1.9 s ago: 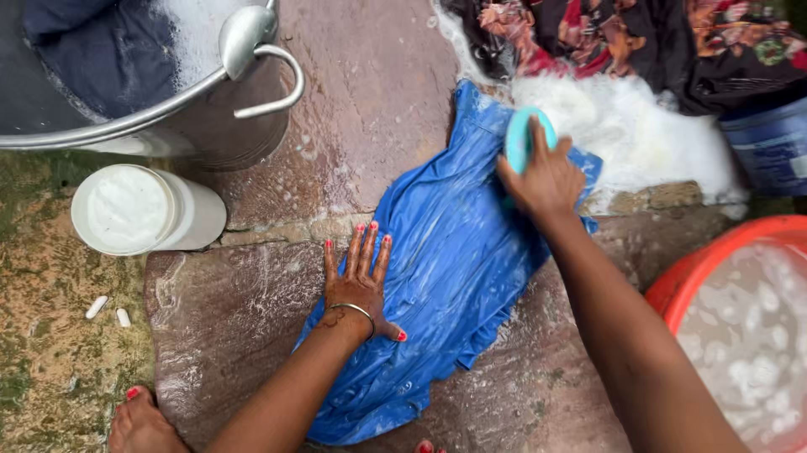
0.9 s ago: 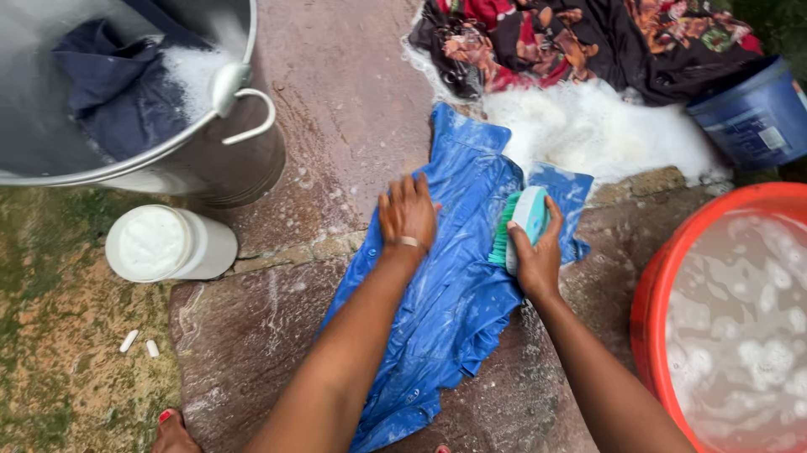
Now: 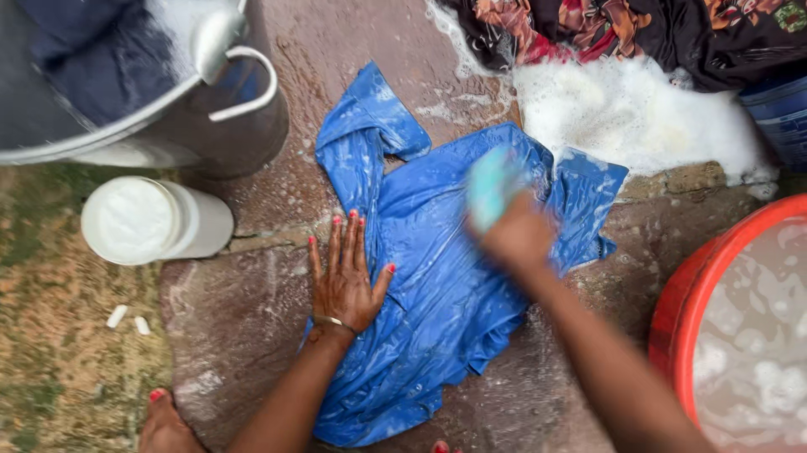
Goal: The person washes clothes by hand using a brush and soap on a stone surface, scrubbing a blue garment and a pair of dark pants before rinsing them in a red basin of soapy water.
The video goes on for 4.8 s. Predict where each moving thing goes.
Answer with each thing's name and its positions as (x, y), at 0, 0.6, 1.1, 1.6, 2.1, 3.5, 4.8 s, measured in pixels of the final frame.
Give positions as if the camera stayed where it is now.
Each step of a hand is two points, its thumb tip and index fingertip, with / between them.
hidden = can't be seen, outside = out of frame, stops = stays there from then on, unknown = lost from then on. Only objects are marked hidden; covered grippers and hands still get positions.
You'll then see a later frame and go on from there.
blue shirt: (435, 258) (436, 264) (435, 281) (434, 290) (430, 295) (436, 291) (441, 286)
turquoise scrub brush: (492, 189) (531, 240) (545, 360) (438, 355) (499, 274) (479, 278) (509, 188)
left hand: (391, 266)/(355, 216) (393, 315)/(385, 297) (423, 312)/(410, 277) (411, 373)/(401, 329) (390, 396)/(368, 280) (390, 393)/(375, 274) (393, 382)/(400, 261)
right hand: (467, 216)/(516, 192) (503, 263)/(552, 224) (515, 388)/(555, 329) (418, 387)/(461, 319) (477, 297)/(545, 264) (460, 314)/(485, 260) (479, 221)/(521, 169)

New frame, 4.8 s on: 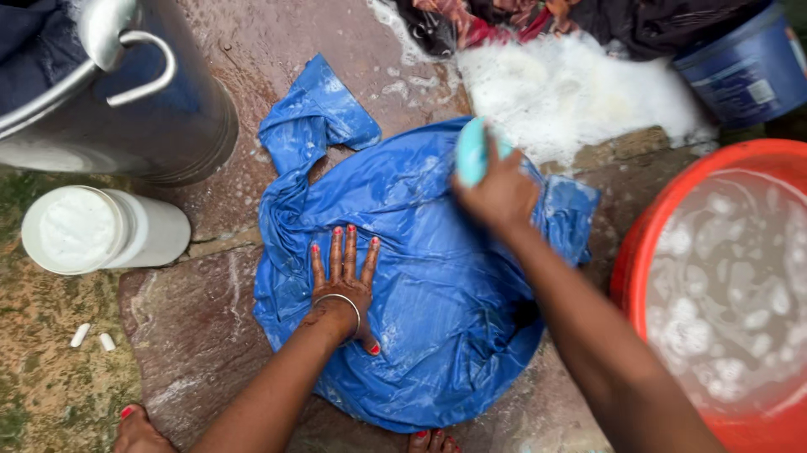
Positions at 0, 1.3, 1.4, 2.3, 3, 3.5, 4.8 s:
blue shirt: (416, 258) (408, 247) (397, 241) (388, 260) (377, 248) (374, 266) (378, 296)
turquoise scrub brush: (477, 154) (503, 260) (414, 322) (473, 200) (472, 248) (533, 387) (478, 374)
left hand: (375, 358)/(373, 237) (401, 265)/(389, 200) (392, 323)/(376, 231) (362, 370)/(371, 251) (365, 367)/(371, 249) (453, 433)/(463, 390) (385, 361)/(400, 353)
right hand: (449, 190)/(487, 132) (477, 290)/(528, 244) (409, 363)/(430, 290) (450, 229)/(482, 166) (452, 285)/(480, 220) (533, 389)/(546, 331) (488, 371)/(490, 332)

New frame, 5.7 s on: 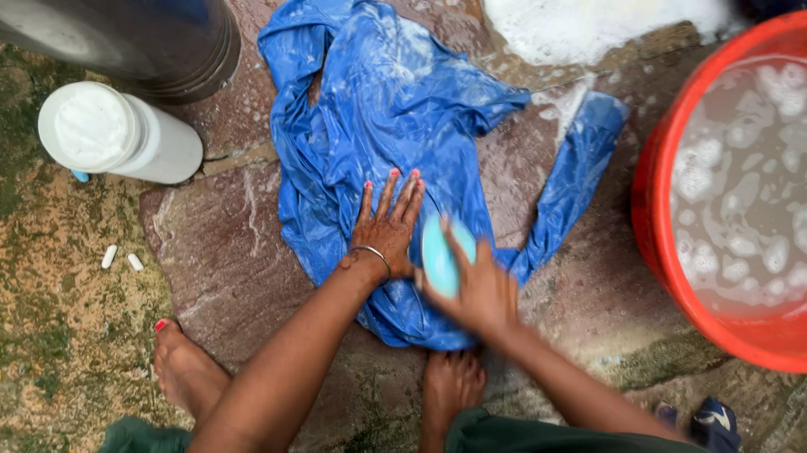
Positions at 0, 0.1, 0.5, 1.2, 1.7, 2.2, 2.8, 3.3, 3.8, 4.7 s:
blue shirt: (397, 164) (392, 165) (392, 168) (381, 171) (382, 170) (382, 165) (383, 174) stops
turquoise scrub brush: (445, 255) (444, 279) (473, 153) (454, 192) (460, 197) (441, 171) (435, 130) (437, 134) (444, 135) (448, 145)
left hand: (420, 278)/(420, 178) (421, 291)/(418, 186) (417, 295)/(416, 188) (427, 277)/(418, 187) (427, 279)/(420, 188) (431, 276)/(419, 189) (428, 282)/(420, 191) stops
right hand: (419, 292)/(449, 227) (419, 285)/(445, 219) (468, 147)/(500, 102) (449, 199)/(476, 154) (457, 196)/(480, 155) (425, 195)/(439, 138) (415, 159)/(440, 104) (422, 171)/(449, 116) (427, 162)/(463, 113) (438, 167)/(465, 108)

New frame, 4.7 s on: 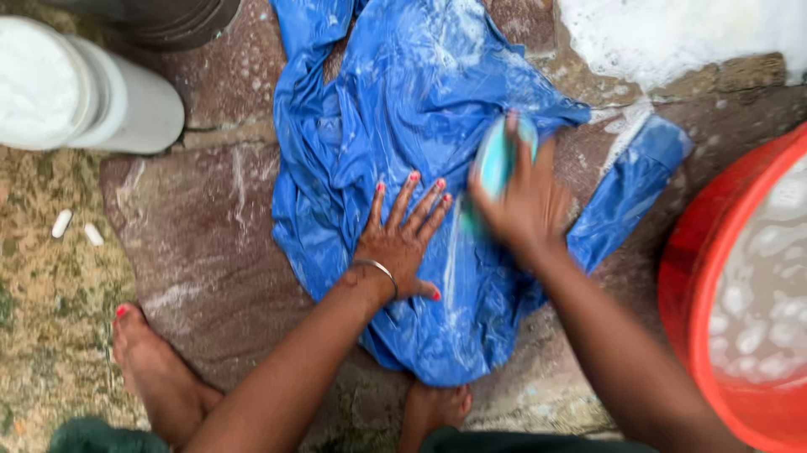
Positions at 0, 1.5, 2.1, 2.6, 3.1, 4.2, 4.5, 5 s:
blue shirt: (410, 176) (411, 162) (432, 153) (476, 233) hidden (746, 159) outside hidden
turquoise scrub brush: (501, 164) (503, 195) (545, 323) (558, 374) stops
left hand: (435, 302)/(446, 195) (443, 298)/(455, 190) (362, 336)/(423, 278) (524, 299)/(562, 296) unknown
right hand: (473, 178)/(518, 118) (469, 210)/(517, 149) (519, 340)/(594, 293) (497, 294)/(540, 247) unknown

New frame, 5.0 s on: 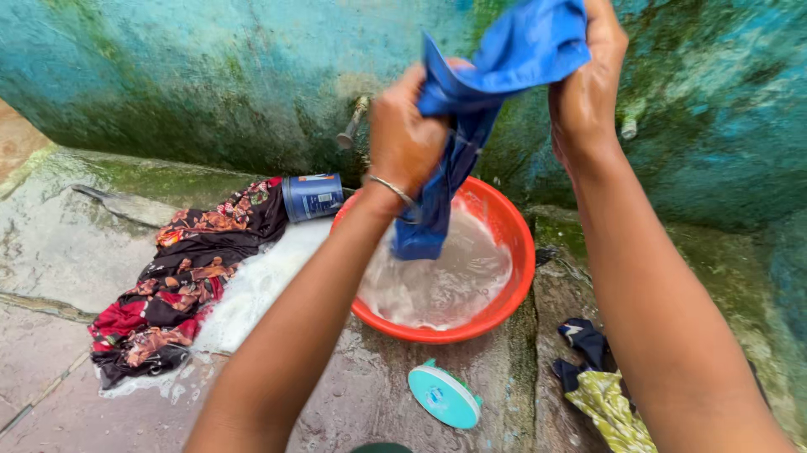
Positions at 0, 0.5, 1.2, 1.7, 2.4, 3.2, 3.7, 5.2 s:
blue shirt: (473, 107) (428, 266) (413, 296) (422, 227) (403, 274) (427, 236) (432, 273) (431, 233)
left hand: (434, 105)/(456, 73) (405, 264)/(414, 237) (394, 283)/(402, 271) (366, 189)/(378, 180) (400, 304)/(410, 283) (378, 196)/(385, 187) (425, 284)/(425, 265) (397, 201)/(395, 189)
right hand: (568, 12)/(549, 7) (456, 251)/(437, 221) (444, 282)/(438, 273) (489, 214)/(484, 195) (443, 298)/(444, 292) (474, 196)/(477, 184) (444, 265)/(426, 234) (469, 197)/(452, 188)

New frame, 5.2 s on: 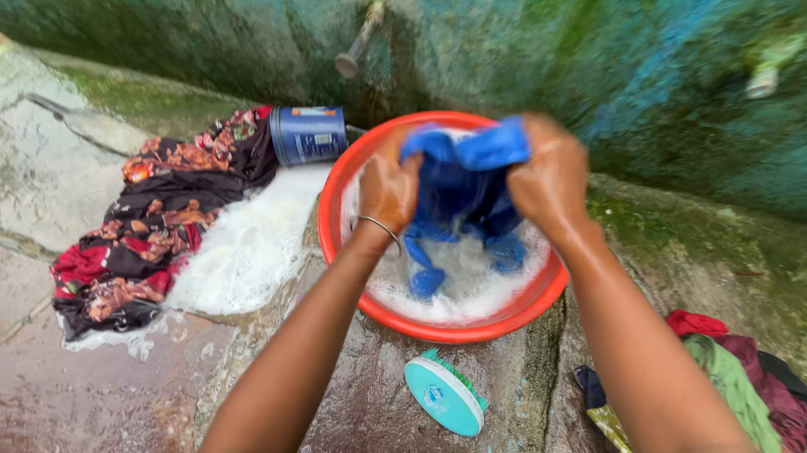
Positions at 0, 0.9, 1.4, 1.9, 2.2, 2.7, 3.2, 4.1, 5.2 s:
blue shirt: (460, 195) (457, 280) (489, 148) (447, 223) (442, 239) (456, 224) (547, 128) (427, 227) (424, 258)
left hand: (419, 148)/(418, 130) (422, 261)/(419, 261) (427, 75)/(429, 64) (425, 246)/(436, 214) (421, 266)/(420, 267) (469, 257)/(433, 191) (456, 217)/(446, 191) (370, 218)/(338, 186) (393, 201)/(403, 169)
right hand: (521, 151)/(497, 137) (471, 256)/(463, 246) (570, 63)/(562, 69) (466, 251)/(445, 208) (457, 265)/(444, 228) (466, 210)/(452, 200) (718, 79)/(689, 58) (445, 227)/(489, 169) (445, 280)/(405, 279)

